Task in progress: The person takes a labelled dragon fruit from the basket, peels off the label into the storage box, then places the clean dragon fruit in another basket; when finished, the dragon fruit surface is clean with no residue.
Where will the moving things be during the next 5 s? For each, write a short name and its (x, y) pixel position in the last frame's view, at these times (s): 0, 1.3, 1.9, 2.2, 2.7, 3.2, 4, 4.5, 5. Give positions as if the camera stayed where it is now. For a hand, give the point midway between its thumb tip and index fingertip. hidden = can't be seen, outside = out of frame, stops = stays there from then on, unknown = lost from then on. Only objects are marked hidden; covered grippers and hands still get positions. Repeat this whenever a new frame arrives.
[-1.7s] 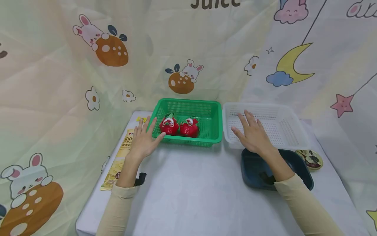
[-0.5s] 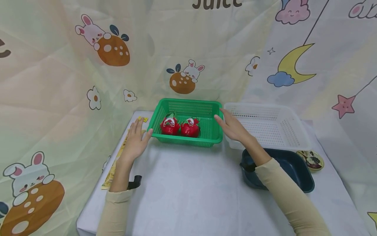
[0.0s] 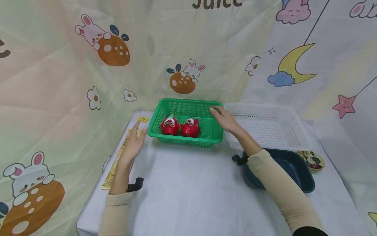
red dragon fruit: (190, 128) (190, 128) (190, 129) (190, 129) (192, 128) (195, 125) (201, 120) (206, 121) (209, 125)
round fruit label sticker: (191, 122) (191, 122) (190, 122) (190, 123) (193, 123) (196, 119) (202, 115) (208, 117) (211, 121)
left hand: (142, 124) (146, 130) stops
right hand: (214, 107) (203, 114) (199, 122) (201, 122) (204, 122) (207, 115) (212, 110) (218, 110) (221, 113)

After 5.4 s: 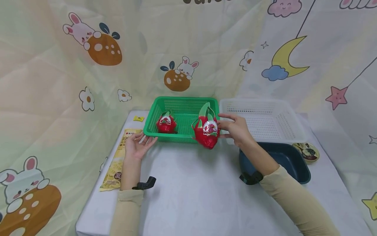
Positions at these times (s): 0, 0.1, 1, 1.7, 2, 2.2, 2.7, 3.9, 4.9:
red dragon fruit: (207, 131) (207, 133) (209, 156) (206, 168) (204, 174) (205, 176) (206, 172) stops
round fruit label sticker: (210, 128) (210, 131) (213, 153) (209, 169) (207, 176) (207, 178) (209, 170) (210, 171) (209, 174)
left hand: (143, 132) (143, 132) (143, 132) (143, 133) (143, 132) (143, 132) (144, 133) (180, 142) (198, 150)
right hand: (220, 119) (220, 121) (223, 142) (220, 156) (218, 161) (218, 163) (219, 159) (221, 157) (217, 162)

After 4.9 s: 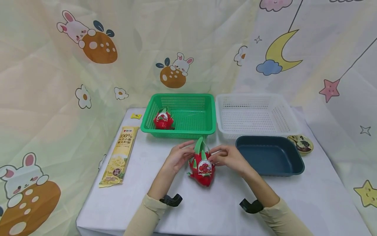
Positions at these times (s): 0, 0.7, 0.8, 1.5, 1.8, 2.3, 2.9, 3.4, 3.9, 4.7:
round fruit label sticker: (205, 168) (202, 171) (201, 171) (203, 169) (204, 168) (205, 160) (211, 154) (219, 149) (232, 143) (244, 148)
right hand: (213, 156) (209, 162) (208, 162) (208, 162) (208, 161) (211, 155) (219, 146) (226, 141) (239, 135) (250, 139)

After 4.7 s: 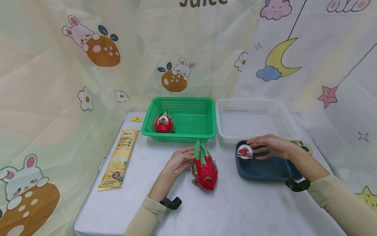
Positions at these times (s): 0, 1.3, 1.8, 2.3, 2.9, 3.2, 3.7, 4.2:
round fruit label sticker: (244, 152) (247, 161) stops
right hand: (251, 143) (254, 157) (253, 156) (250, 149) (233, 152) (225, 156) (217, 163) (218, 162)

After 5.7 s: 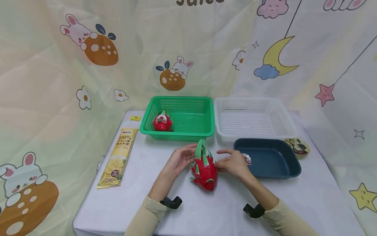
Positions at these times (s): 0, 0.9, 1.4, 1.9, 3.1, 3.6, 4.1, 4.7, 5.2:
red dragon fruit: (205, 171) (212, 171) (222, 171) (238, 139) (236, 121) (233, 122) (232, 123) stops
left hand: (196, 147) (199, 146) (201, 145) (205, 140) (220, 137) (220, 137) (219, 138) (209, 140) (194, 139)
right hand: (218, 158) (226, 161) (238, 159) (254, 129) (249, 112) (245, 113) (244, 113) (242, 99) (220, 98)

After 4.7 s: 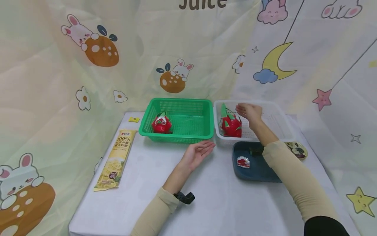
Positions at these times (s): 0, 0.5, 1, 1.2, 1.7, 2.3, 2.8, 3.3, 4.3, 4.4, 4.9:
left hand: (209, 143) (194, 141) (180, 140) (175, 140) (164, 140) (153, 139) (144, 137) stops
right hand: (242, 102) (221, 101) (202, 106) (196, 108) (185, 115) (174, 119) (171, 123) (171, 123) (175, 122) (174, 121) (179, 115)

